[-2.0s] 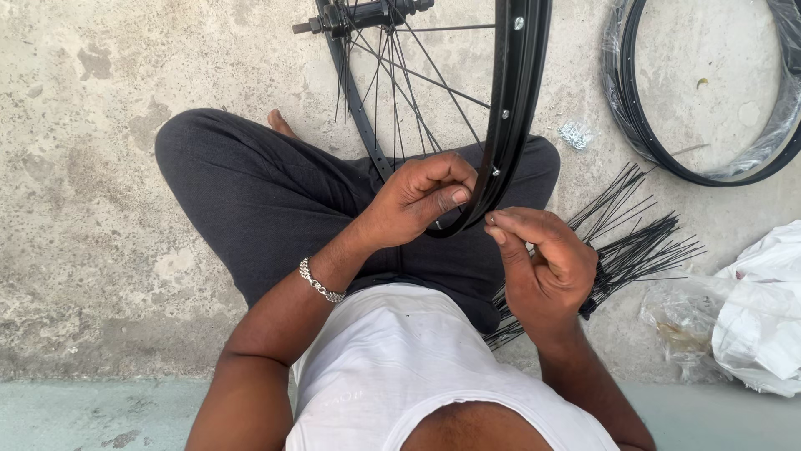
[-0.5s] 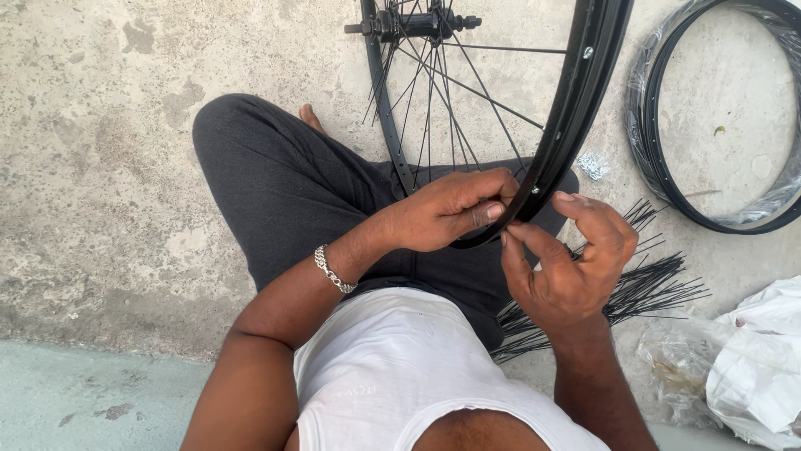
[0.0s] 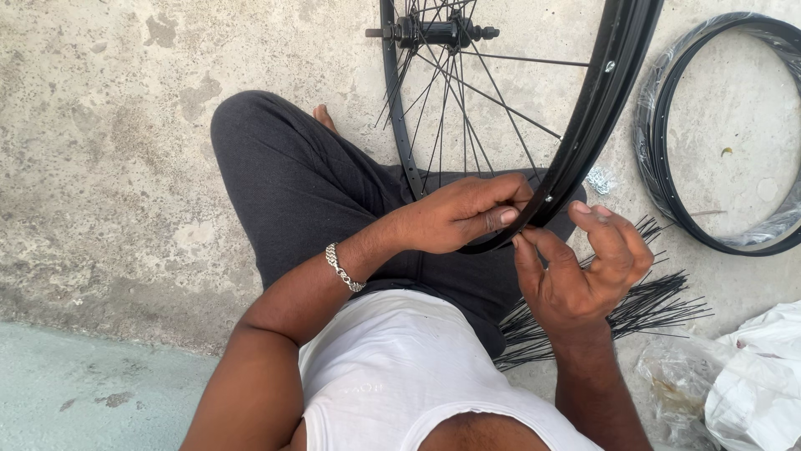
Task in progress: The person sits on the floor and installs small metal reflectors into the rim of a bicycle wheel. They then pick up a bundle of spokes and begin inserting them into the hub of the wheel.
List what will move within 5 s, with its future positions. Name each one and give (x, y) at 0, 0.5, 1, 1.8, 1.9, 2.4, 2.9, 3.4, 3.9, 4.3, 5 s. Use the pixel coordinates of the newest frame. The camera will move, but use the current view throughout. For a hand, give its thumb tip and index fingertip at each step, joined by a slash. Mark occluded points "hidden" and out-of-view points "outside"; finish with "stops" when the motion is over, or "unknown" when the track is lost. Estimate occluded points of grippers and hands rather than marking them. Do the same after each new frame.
black spoked bicycle wheel: (447, 34) (445, 36) (442, 35) (449, 31) (448, 30) (449, 31) (449, 28) (447, 31) (451, 26) (448, 23) (480, 4)
left hand: (517, 214)/(519, 221) (518, 218)/(525, 222) (517, 212)/(523, 222) (529, 212)/(531, 216) (532, 212)/(530, 220) (531, 211)/(530, 217) (528, 210)/(530, 220) (524, 215)/(528, 219) (520, 212)/(528, 218) (554, 199)/(552, 199) (515, 75)/(499, 29)
right hand: (514, 236)/(535, 235) (516, 236)/(539, 233) (521, 234)/(543, 237) (532, 230)/(544, 232) (533, 229)/(544, 232) (533, 226)/(544, 231) (527, 229)/(552, 226) (455, 254)/(479, 226) (436, 249)/(445, 238) (439, 220)/(445, 199) (491, 211)/(497, 182)

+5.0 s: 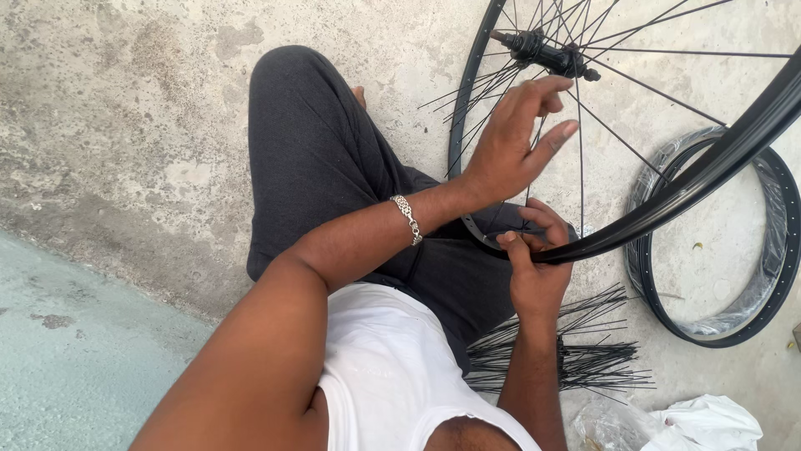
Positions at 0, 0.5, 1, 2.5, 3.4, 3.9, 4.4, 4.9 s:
black spoked bicycle wheel: (557, 59) (560, 59) (562, 60) (561, 55) (557, 64) (555, 56) (620, 66) (665, 97)
left hand: (572, 125)/(569, 84) (502, 123)/(483, 133) (520, 180)/(518, 177) (507, 80)/(536, 55) (574, 188)/(607, 170) (563, 190)/(561, 200) (535, 187)/(532, 196) (591, 205)/(579, 201)
right hand: (510, 238)/(523, 213) (513, 238)/(522, 212) (514, 225)/(513, 222) (510, 221)/(509, 242) (507, 223)/(511, 242) (483, 240)/(495, 240) (589, 247)/(588, 245) (553, 256)/(549, 255)

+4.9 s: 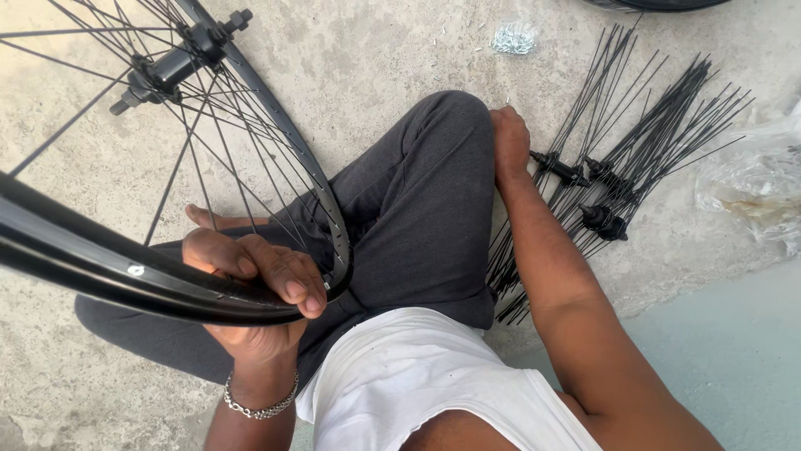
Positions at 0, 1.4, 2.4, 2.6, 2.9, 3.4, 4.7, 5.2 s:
black spoked bicycle wheel: (173, 68) (22, 113) (2, 158) outside (0, 170) outside outside (2, 165)
left hand: (234, 287)/(244, 270) (201, 255)/(238, 238) (188, 267)/(233, 260) (180, 264)/(227, 258) (175, 264)/(229, 252) (154, 282)/(199, 280) (190, 281)/(228, 261) (230, 261)/(263, 249)
right hand: (484, 123)/(483, 124) (468, 133)/(476, 140) (488, 151)/(473, 144) (486, 148)/(482, 142) (488, 143)/(486, 140) (493, 143)/(480, 138) (360, 198)/(354, 194) (276, 270)/(282, 264)

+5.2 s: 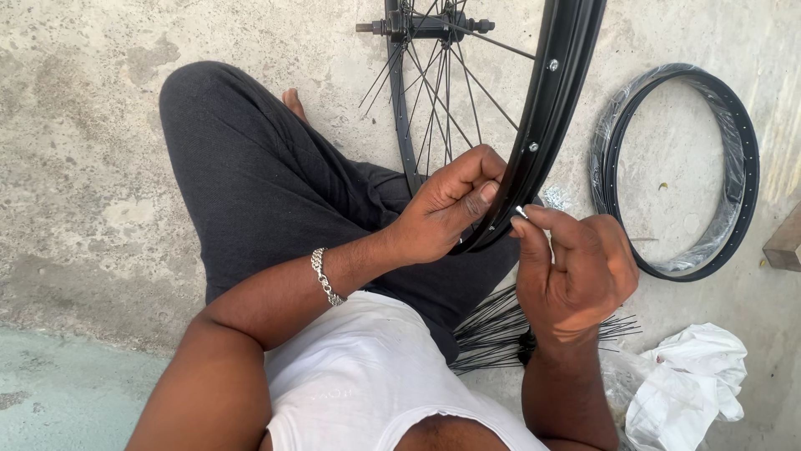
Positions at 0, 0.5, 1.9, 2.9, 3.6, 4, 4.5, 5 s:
left hand: (495, 189)/(505, 198) (501, 186)/(507, 197) (509, 188)/(514, 199) (522, 189)/(535, 200) (515, 186)/(549, 185) (514, 185)/(542, 183) (513, 183)/(539, 190) (517, 178)/(544, 199)
right hand: (513, 216)/(539, 215) (512, 214)/(539, 214) (512, 208)/(537, 204) (527, 218)/(540, 208) (521, 219)/(538, 201) (515, 226)/(544, 197) (523, 246)/(553, 230) (406, 321)/(396, 318)

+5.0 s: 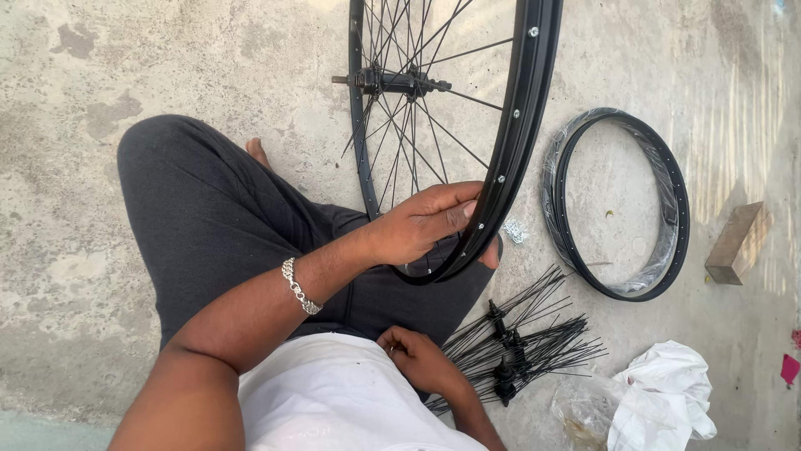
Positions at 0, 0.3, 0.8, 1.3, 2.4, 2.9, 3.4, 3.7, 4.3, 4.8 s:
black spoked bicycle wheel: (405, 84) (407, 84) (408, 85) (407, 78) (414, 86) (419, 90) (424, 95) (423, 96) (424, 96) (407, 91)
small silver spoke nipple: hidden hidden hidden hidden (497, 238) (503, 261) (482, 241) (481, 240) (481, 240) hidden
left hand: (476, 203)/(502, 221) (474, 201)/(495, 217) (469, 201)/(501, 208) (476, 194)/(494, 212) (473, 226)/(475, 233) (463, 220)/(472, 230) (466, 224)/(472, 232) (468, 224)/(471, 233) (470, 224)/(474, 231) (477, 216)/(491, 221)
right hand: (389, 351)/(378, 349) (387, 355)/(378, 353) (389, 360)/(383, 358) (474, 266)/(452, 275) (494, 248)/(482, 258) (508, 264)/(505, 248) (479, 242)/(495, 242) (478, 243)/(495, 244) (473, 239)/(494, 235) (476, 237)/(486, 238)

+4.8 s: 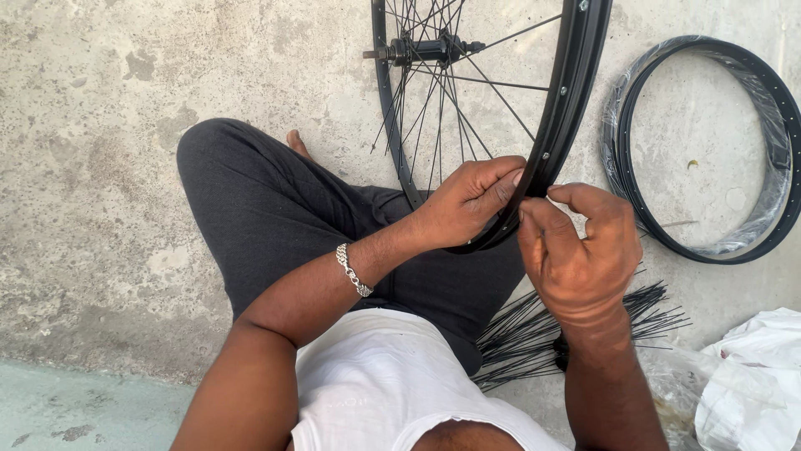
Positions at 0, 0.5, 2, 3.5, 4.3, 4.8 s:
black spoked bicycle wheel: (438, 50) (436, 53) (433, 53) (441, 55) (463, 52) (462, 48)
left hand: (523, 179)/(542, 184) (531, 177)/(546, 190) (540, 171)/(555, 185) (550, 165)/(573, 178) (421, 119)/(409, 120) (408, 129)/(406, 128)
right hand: (522, 203)/(532, 202) (535, 198)/(538, 204) (532, 200)/(548, 201) (429, 246)/(435, 234) (441, 243)/(448, 227) (445, 240)/(450, 222)

